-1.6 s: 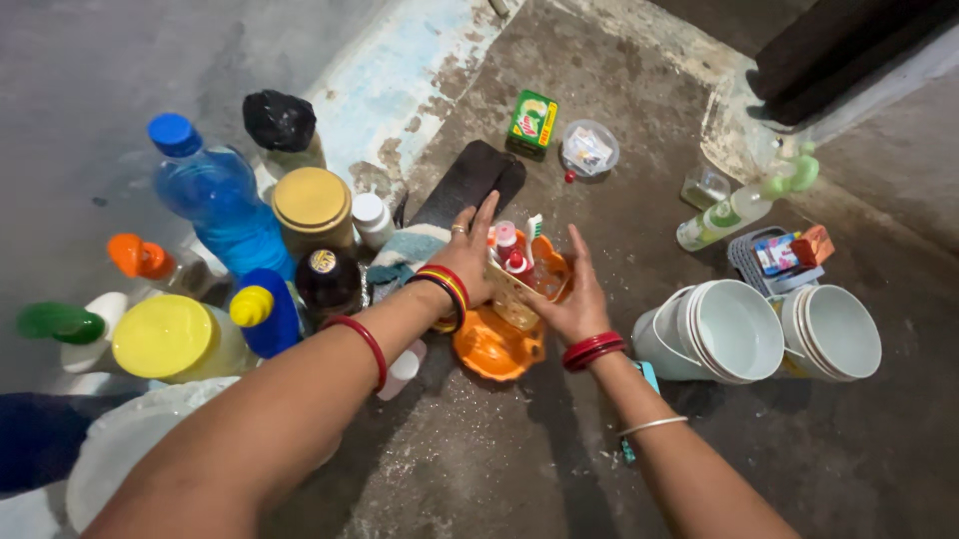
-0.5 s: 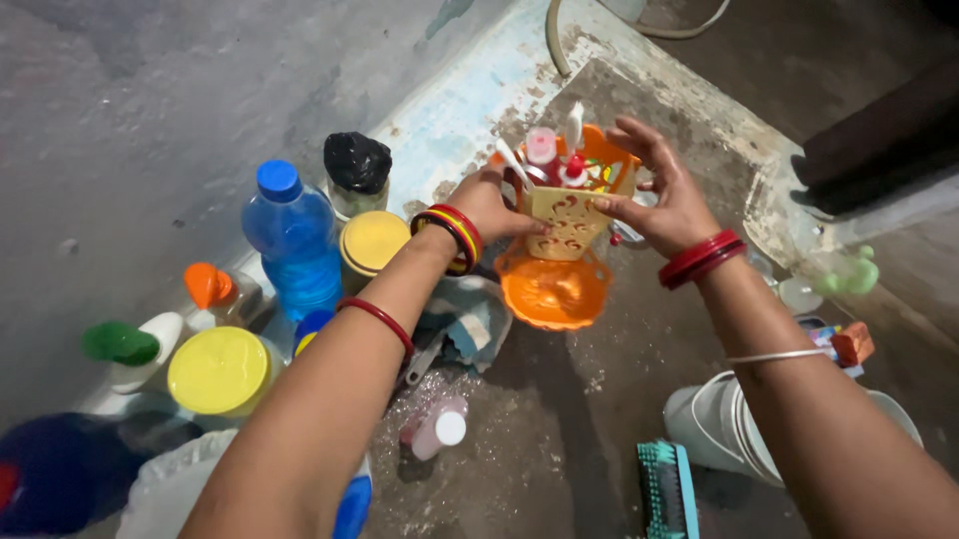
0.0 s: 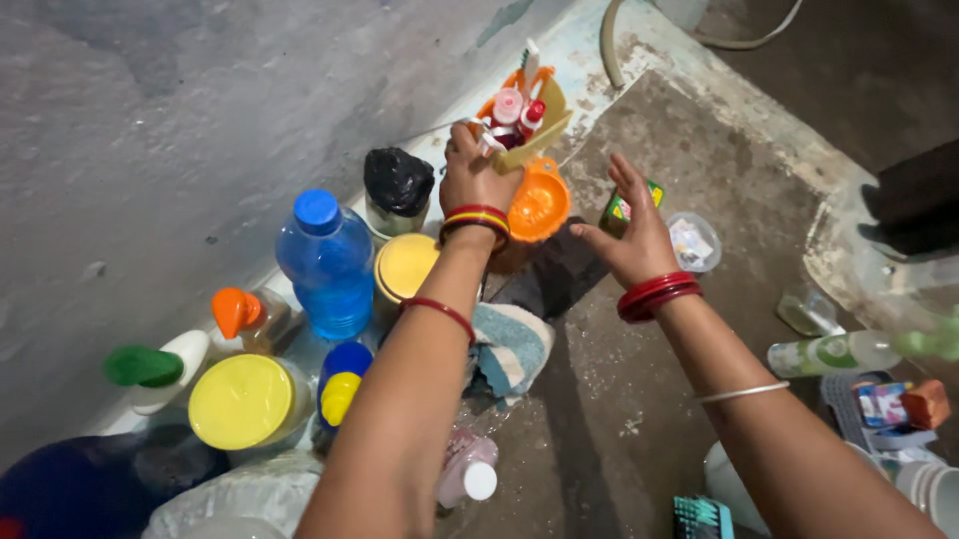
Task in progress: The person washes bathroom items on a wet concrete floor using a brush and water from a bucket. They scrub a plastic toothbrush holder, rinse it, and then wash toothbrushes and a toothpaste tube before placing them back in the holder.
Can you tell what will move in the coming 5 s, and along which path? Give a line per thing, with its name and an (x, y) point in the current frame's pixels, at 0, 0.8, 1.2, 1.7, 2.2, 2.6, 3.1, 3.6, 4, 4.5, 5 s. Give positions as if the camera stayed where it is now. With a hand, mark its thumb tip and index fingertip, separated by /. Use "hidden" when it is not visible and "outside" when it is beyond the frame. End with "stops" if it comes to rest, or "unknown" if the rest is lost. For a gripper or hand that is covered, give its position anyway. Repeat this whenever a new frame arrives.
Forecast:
orange and beige toothbrush holder: (527, 147) (476, 125) (444, 115) (441, 120) (441, 120) (441, 120) (478, 119) (477, 126) (468, 133) (439, 136) (439, 136)
blue and white striped cloth: (509, 347) (509, 347) (509, 347) (509, 347) (509, 347) (509, 347) (509, 347) (509, 347) (509, 347) (509, 347) (500, 331)
short dark wooden washing bat: (577, 273) (577, 273) (577, 273) (577, 273) (577, 273) (577, 273) (577, 273) (577, 273) (577, 273) (577, 273) (599, 289)
left hand: (515, 153)/(471, 131) (468, 149)/(404, 101) (496, 160)/(427, 112) (513, 131)/(515, 112) (575, 198)/(559, 197) (495, 190)/(481, 163) (473, 93)/(462, 69) (472, 112)/(471, 113) (476, 139)/(473, 128) (567, 288)/(556, 246) (504, 366)/(470, 281)
right hand: (572, 232)/(614, 151) (559, 254)/(587, 204) (557, 261)/(584, 212) (546, 262)/(562, 213) (547, 243)/(550, 205) (512, 260)/(511, 208) (516, 264)/(527, 208) (515, 256)/(524, 215) (519, 251)/(531, 213) (568, 303)/(573, 251) (591, 304)/(562, 273)

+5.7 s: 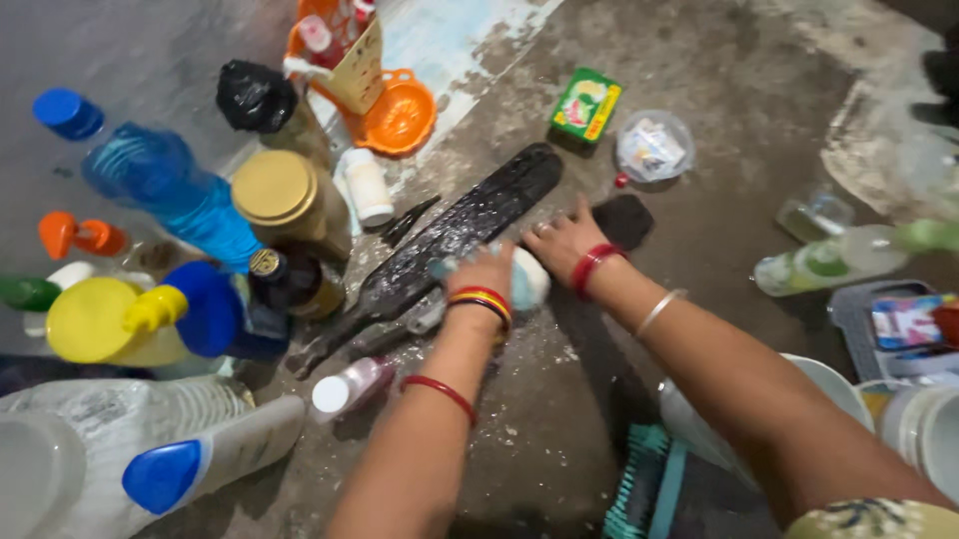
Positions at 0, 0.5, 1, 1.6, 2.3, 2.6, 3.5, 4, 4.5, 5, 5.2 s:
green Vim soap tub: (584, 108) (584, 108) (584, 108) (584, 108) (595, 108) (590, 163) (615, 225) (609, 239) (697, 341) (741, 327) (730, 343)
round clear plastic container: (653, 147) (653, 147) (653, 147) (653, 147) (666, 131) (666, 127) (677, 127) (707, 238) (698, 290) stops
blue and white striped cloth: (514, 280) (611, 312) stops
long dark wooden washing bat: (444, 243) (466, 240) (544, 244) (559, 279) stops
short dark wooden washing bat: (599, 237) (640, 265) (656, 280) stops
left hand: (501, 273)/(507, 247) (530, 253)/(499, 187) (525, 265)/(521, 221) (590, 193)/(588, 136) (596, 156)/(600, 115) (593, 205)/(593, 165) (618, 271)/(613, 223) (607, 285)/(601, 230) (671, 382)/(651, 293) (690, 382)/(709, 326) (720, 393)/(692, 299)
right hand: (546, 253)/(528, 236) (636, 285)/(621, 241) (641, 271)/(632, 232) (642, 209)/(654, 149) (631, 194)/(641, 161) (640, 174)/(642, 171) (661, 164)/(657, 155) (679, 273)/(674, 259) (714, 407)/(721, 410) (718, 374)/(712, 330) (693, 401)/(707, 319)

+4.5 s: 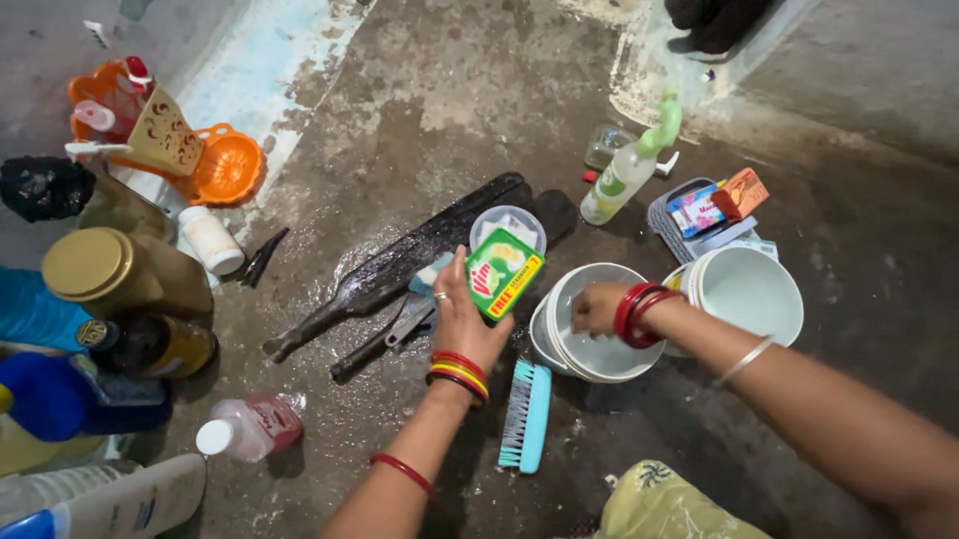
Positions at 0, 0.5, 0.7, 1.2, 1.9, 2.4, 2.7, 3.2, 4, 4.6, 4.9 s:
green Vim soap tub: (502, 273) (520, 247) (510, 263) (511, 264) (495, 241) (510, 256) (481, 254) (321, 217) (304, 252) stops
black hair clip: (264, 256) (264, 256) (264, 256) (264, 256) (264, 256) (264, 256) (264, 256) (264, 256) (266, 247) (268, 237) (158, 229)
left hand: (508, 314)/(456, 245) (515, 309)/(501, 257) (528, 309)/(480, 239) (520, 296)/(481, 239) (471, 254)/(493, 258) (519, 298)/(454, 233) (488, 302)/(429, 240) (340, 252)/(278, 220) (268, 258)/(260, 257) (268, 234)/(253, 246) (142, 239)/(116, 240)
right hand: (575, 326)/(584, 327) (520, 293)/(513, 259) (510, 322)/(499, 251) (527, 332)/(516, 268) (500, 301)/(482, 255) (536, 289)/(524, 209) (513, 279)/(489, 208) (390, 279)/(359, 221) (376, 277)/(360, 240) (255, 306)/(265, 251) (149, 298)/(161, 270)

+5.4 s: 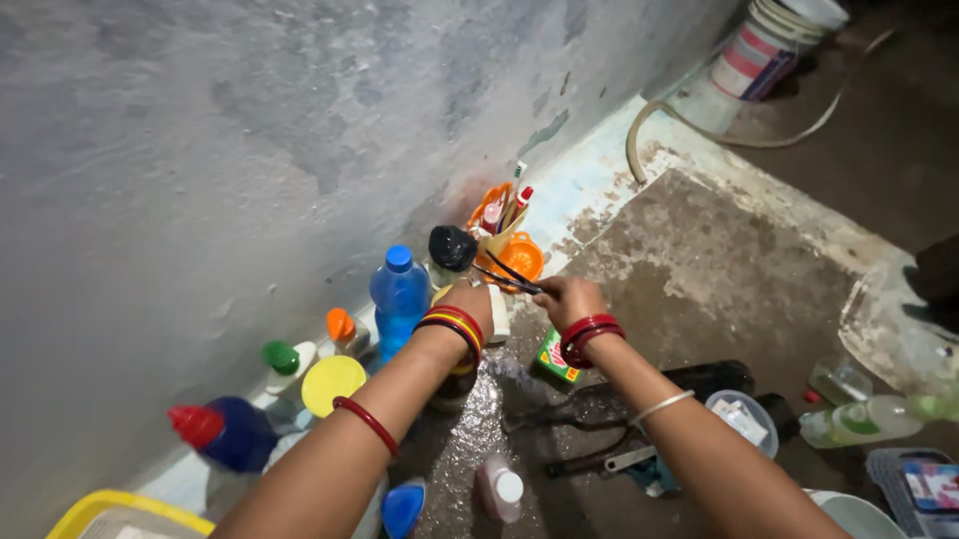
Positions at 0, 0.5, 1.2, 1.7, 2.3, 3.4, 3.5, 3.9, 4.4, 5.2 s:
round clear plastic container: (739, 424) (739, 424) (739, 424) (739, 424) (753, 424) (809, 402) (854, 446) (877, 461) (873, 454) (848, 425)
black hair clip: (511, 275) (502, 250) (497, 243) (499, 261) stops
left hand: (485, 311)/(486, 300) (496, 253)/(466, 220) (487, 241)/(464, 206) (586, 321)/(592, 304) (730, 421)/(744, 392) (873, 455)/(856, 372) (928, 511)/(913, 419) (817, 487)/(817, 493) outside (908, 394)/(897, 385)
right hand: (538, 299)/(539, 286) (526, 272)/(525, 262) (521, 274)/(533, 244) (592, 327)/(592, 302) (793, 443)/(770, 408) (923, 443)/(898, 433) (944, 440)/(910, 426) outside outside/(943, 475) outside/(926, 406)

